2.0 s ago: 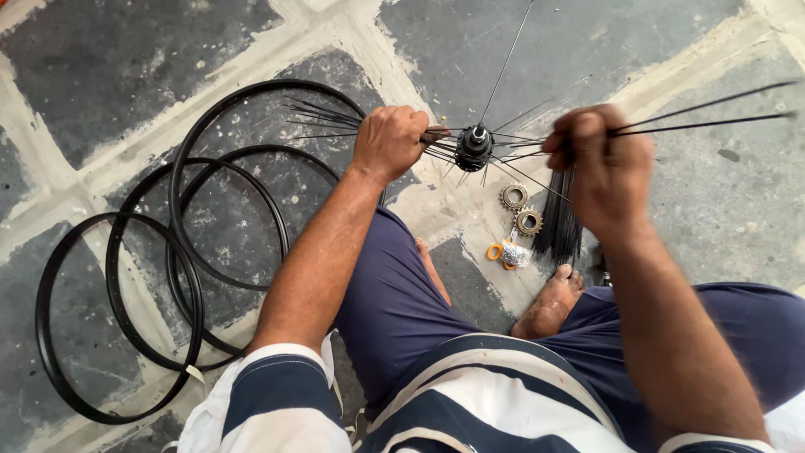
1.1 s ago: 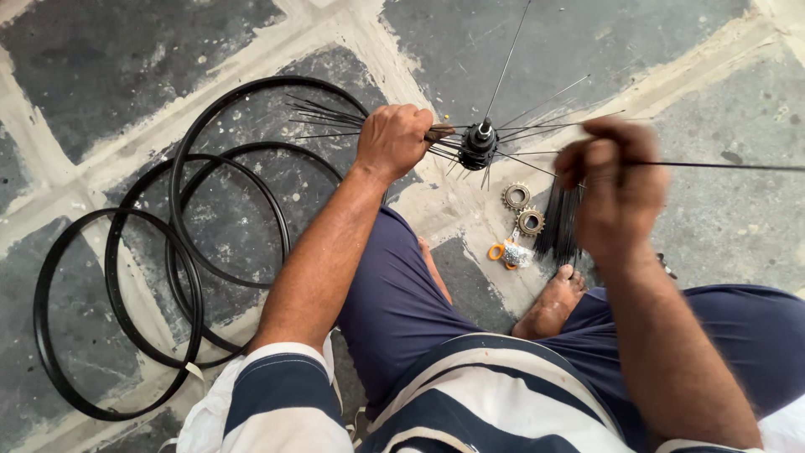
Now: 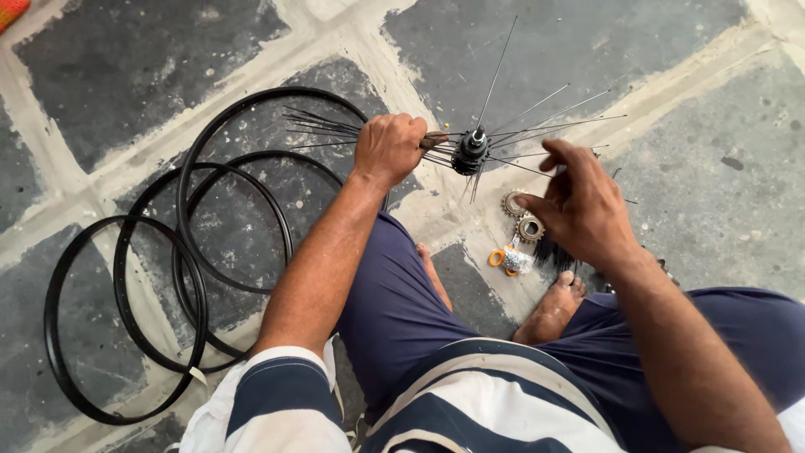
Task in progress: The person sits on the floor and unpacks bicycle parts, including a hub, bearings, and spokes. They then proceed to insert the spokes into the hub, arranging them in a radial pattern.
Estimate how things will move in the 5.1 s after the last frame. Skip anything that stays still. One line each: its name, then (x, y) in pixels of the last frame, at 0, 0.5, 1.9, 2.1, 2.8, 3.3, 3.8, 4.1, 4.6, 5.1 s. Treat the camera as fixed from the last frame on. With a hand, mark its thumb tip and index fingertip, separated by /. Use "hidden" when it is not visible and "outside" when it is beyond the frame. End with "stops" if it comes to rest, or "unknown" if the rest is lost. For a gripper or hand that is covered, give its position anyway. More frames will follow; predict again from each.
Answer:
black bicycle hub with threaded spokes: (470, 151) (491, 159) (492, 154) (516, 177) (514, 186) (470, 197) (483, 161) (475, 162) (463, 163) (480, 169)
handful of loose black spokes: hidden hidden hidden hidden hidden hidden hidden hidden (672, 188) (540, 94)
left hand: (442, 132)/(414, 140) (485, 114)/(459, 117) (466, 158)/(427, 128) (473, 209)/(460, 175) (566, 213)/(557, 165) (503, 151)/(483, 155) (499, 115)/(475, 131) (472, 104)/(468, 129) (449, 99)/(458, 130) (470, 103)/(476, 133)
right hand: (519, 204)/(547, 145) (620, 178)/(650, 157) (593, 198)/(602, 194) (665, 153)/(668, 172) (631, 132)/(661, 161) (613, 128)/(635, 101) (561, 218)/(583, 228) (571, 235)/(578, 230) (657, 192)/(654, 194) (540, 130)/(532, 126)

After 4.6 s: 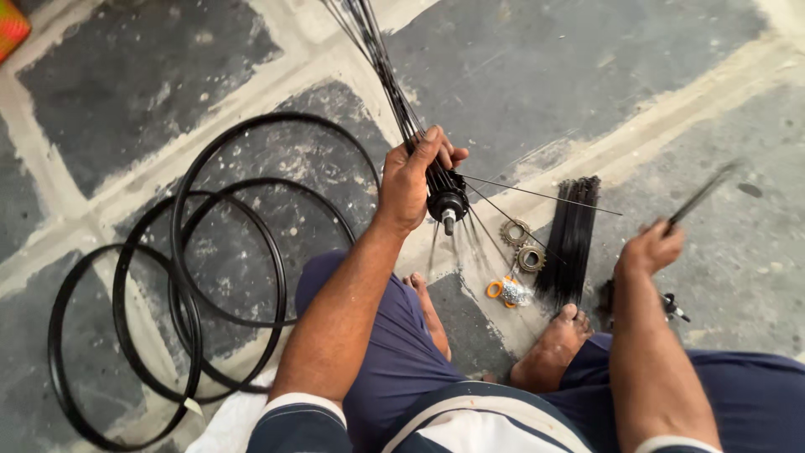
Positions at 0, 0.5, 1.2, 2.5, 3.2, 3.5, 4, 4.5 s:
black bicycle hub with threaded spokes: (447, 199) (464, 204) (448, 159) (457, 178) stops
handful of loose black spokes: (686, 209) (528, 129) (666, 148) (542, 128) (461, 135) (529, 117) (505, 134) (529, 133)
left hand: (431, 132)/(442, 163) (453, 136)/(461, 167) (411, 97)/(431, 129) (429, 107)/(449, 138) stops
right hand: (669, 212)/(665, 214) (526, 169)/(521, 161) (616, 154)/(606, 146) (500, 135)/(493, 152) (470, 154)/(483, 154) (497, 134)/(493, 154) (477, 154)/(482, 165) (497, 142)/(492, 159)

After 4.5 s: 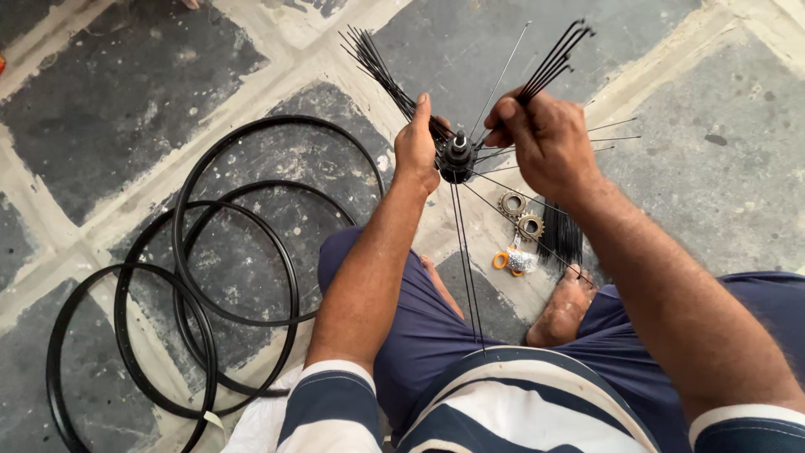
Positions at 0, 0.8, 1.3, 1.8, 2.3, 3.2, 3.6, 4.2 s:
handful of loose black spokes: (530, 89) (522, 92) (504, 104) (591, 63) (473, 79) (553, 72) (561, 69) (522, 67)
right hand: (504, 100)/(498, 120) (498, 105)/(492, 128) (488, 124)/(492, 134) (564, 68)/(544, 91) (473, 87)/(505, 105) (542, 88)/(535, 83) (532, 76)/(520, 79) (490, 75)/(500, 92)

